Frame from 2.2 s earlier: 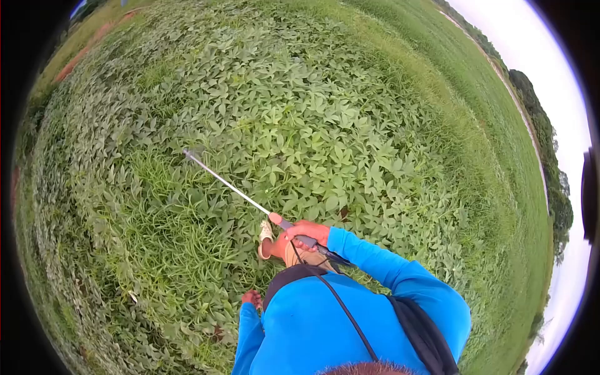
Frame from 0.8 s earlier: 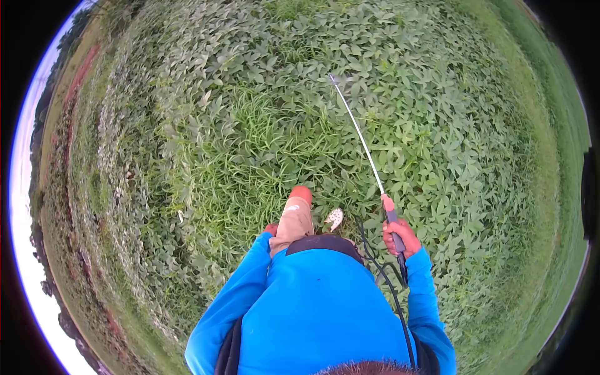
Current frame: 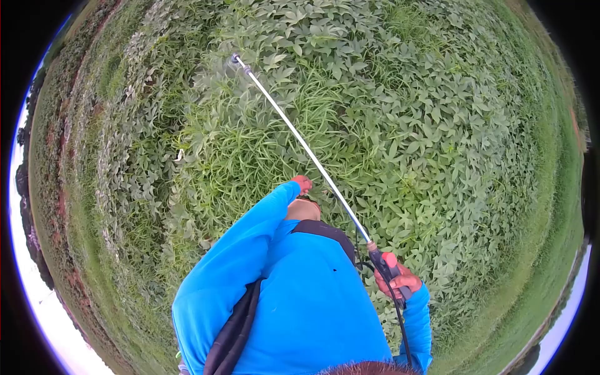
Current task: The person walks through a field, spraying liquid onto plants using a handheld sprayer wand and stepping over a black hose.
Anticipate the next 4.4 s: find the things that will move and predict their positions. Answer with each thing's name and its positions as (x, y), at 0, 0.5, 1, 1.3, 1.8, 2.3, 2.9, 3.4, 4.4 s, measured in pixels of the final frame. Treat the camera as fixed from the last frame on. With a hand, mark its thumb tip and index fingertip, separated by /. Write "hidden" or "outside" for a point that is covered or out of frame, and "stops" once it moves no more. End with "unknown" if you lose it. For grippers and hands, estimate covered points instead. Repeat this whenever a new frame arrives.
sprayer wand with black and orange handle: (328, 179) (419, 169) (413, 138) (407, 113) (486, 127) (489, 93) (442, 54) (441, 38) (444, 6)
left hand: (312, 184)/(311, 187) (305, 182)/(303, 185) (313, 161)/(313, 164) (312, 155)/(311, 160) (320, 137)/(319, 141) (344, 99)/(343, 105) (339, 90)/(337, 96) (338, 61)/(337, 68) (370, 40)/(369, 46)
right hand: (393, 286)/(382, 278) (412, 224)/(410, 226) (417, 192)/(410, 194) (424, 183)/(413, 184) (477, 151)/(473, 157) (489, 120)/(484, 122) (473, 95)/(467, 98) (439, 59)/(439, 66) (461, 23)/(456, 23)

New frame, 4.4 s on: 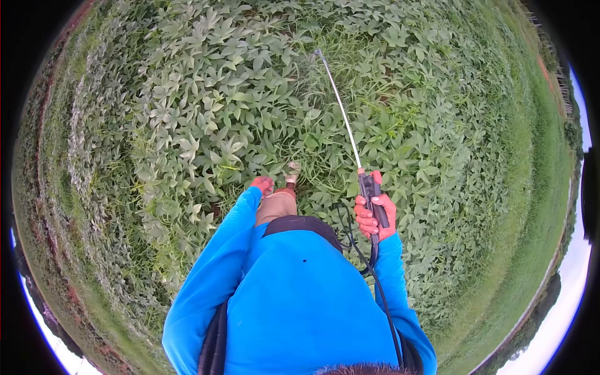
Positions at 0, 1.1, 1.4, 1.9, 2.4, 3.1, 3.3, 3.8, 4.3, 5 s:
sprayer wand with black and orange handle: (354, 147) (312, 88) (320, 54) (373, 48) outside outside outside outside outside outside
left hand: (270, 179)/(272, 183) (256, 150)/(259, 153) (257, 149)/(259, 153) (263, 127)/(263, 134) (265, 66)/(266, 72) (256, 66)/(255, 73) (268, 53)/(266, 59) (296, 7)/(296, 13) (301, 1)/(301, 4) outside
right hand: (376, 198)/(366, 203) (344, 121)/(339, 129) (357, 112)/(348, 118) (365, 77)/(368, 84) (359, 24)/(354, 28) (371, 15)/(372, 24) (371, 4)/(373, 12) outside outside outside

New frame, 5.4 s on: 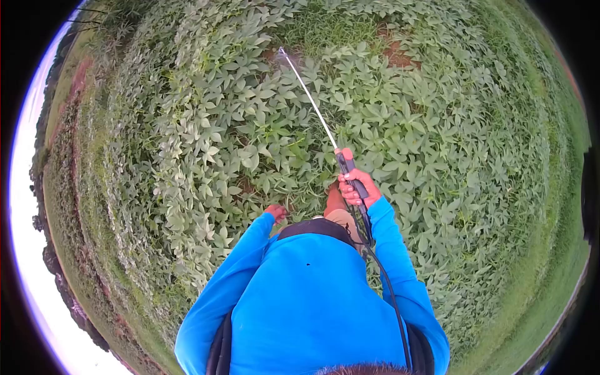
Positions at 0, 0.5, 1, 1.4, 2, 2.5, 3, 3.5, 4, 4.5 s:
sprayer wand with black and orange handle: (329, 134) (345, 112) (329, 111) (352, 63) (423, 50) (389, 26) (350, 22) outside outside outside
left hand: (285, 207)/(286, 211) (284, 142)/(287, 149) (270, 172)/(271, 175) (284, 140)/(285, 147) (299, 99)/(300, 106) (285, 122)/(287, 128) (289, 107)/(291, 115) (291, 81)/(292, 87) (276, 66)/(279, 70) (277, 65)/(280, 70)
right hand: (348, 175)/(347, 180) (392, 148)/(389, 154) (398, 124)/(401, 130) (388, 103)/(389, 108) (420, 81)/(422, 89) (411, 51)/(404, 56) (375, 46)/(375, 52) (334, 11)/(335, 17) outside outside

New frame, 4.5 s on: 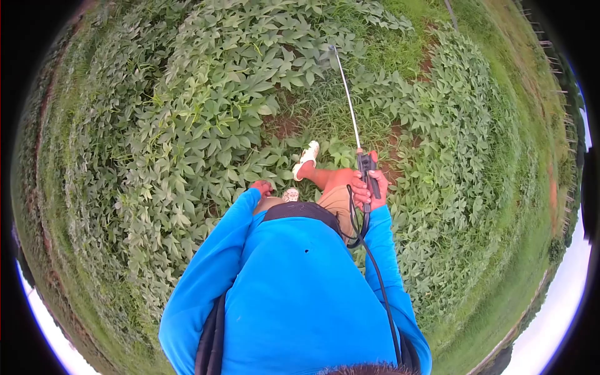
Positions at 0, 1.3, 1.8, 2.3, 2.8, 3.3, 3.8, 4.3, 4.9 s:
sprayer wand with black and orange handle: (356, 131) (385, 36) (429, 76) (431, 44) (429, 50) (432, 30) outside (447, 15) outside
left hand: (271, 185)/(272, 187) (277, 103)/(277, 110) (278, 106)/(277, 113) (281, 78)/(280, 86) (289, 79)/(286, 85) (319, 61)/(316, 67) (368, 36)/(365, 41) (345, 32)/(345, 36) (366, 16)/(364, 21)
right hand: (372, 171)/(363, 176) (405, 65)/(398, 69) (441, 96)/(436, 99) (427, 56)/(423, 59) (436, 76)/(431, 77) (438, 52)/(434, 54) (432, 10)/(430, 13) (446, 23)/(446, 27) outside

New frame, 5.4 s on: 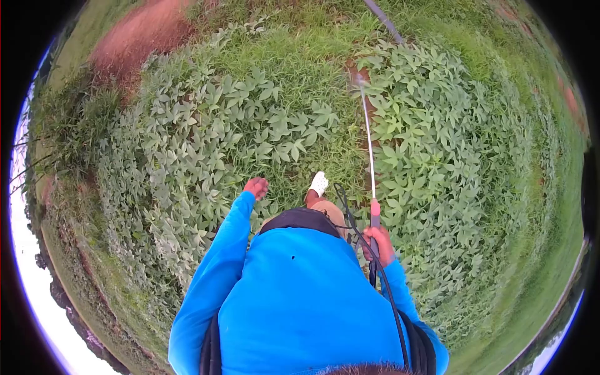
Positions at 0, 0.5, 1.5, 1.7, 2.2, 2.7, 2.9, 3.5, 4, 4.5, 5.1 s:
sprayer wand with black and orange handle: (372, 176) (401, 157) (234, 103) (248, 90) (358, 80) (342, 35) (291, 24) (205, 12) outside outside outside
left hand: (264, 179)/(267, 184) (260, 177)/(260, 180) (245, 176)/(249, 180) (245, 179)/(248, 183) (263, 168)/(264, 174) (265, 142)/(267, 147) (259, 121)/(262, 126) (240, 108)/(245, 113) (229, 94)/(234, 99) (197, 32)/(201, 36) (173, 54)/(175, 57)
right hand: (366, 231)/(367, 234) (389, 205)/(386, 209) (265, 118)/(274, 121) (267, 110)/(277, 114) (367, 120)/(369, 127) (356, 60)/(355, 68) (315, 38)/(313, 43) (222, 11)/(224, 16) outside outside outside

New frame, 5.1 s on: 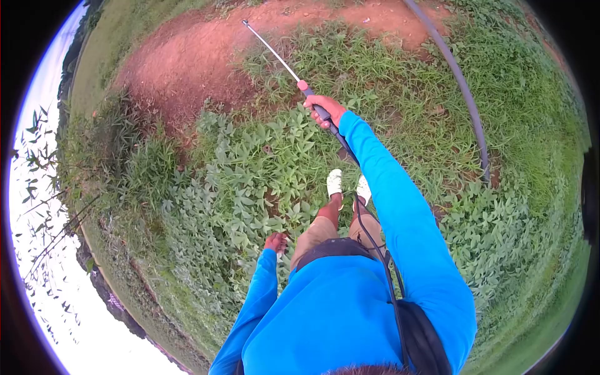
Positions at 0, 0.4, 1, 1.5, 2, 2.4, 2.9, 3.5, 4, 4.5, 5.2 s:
sprayer wand with black and orange handle: (300, 82) (385, 81) (386, 150) (456, 168) (442, 238) (467, 259) (482, 225) (510, 154) (497, 43) (516, 93) (545, 149)
left hand: (280, 233)/(284, 236) (282, 218)/(286, 221) (288, 195)/(290, 199) (298, 190)/(300, 194) (310, 182)/(311, 184) (319, 173)/(320, 178) (335, 154)/(333, 158) (383, 101)/(379, 102) (395, 40)/(394, 43) (409, 60)/(407, 62) (469, 38)/(466, 40)
right hand: (309, 99)/(315, 105) (372, 101)/(373, 108) (387, 184)/(385, 190) (442, 197)/(436, 201) (422, 287)/(413, 284) (441, 287)/(433, 285) (462, 267)/(454, 266) (488, 189)/(484, 190) (494, 66)/(490, 68) (511, 111)/(505, 110) (536, 146)/(533, 144)

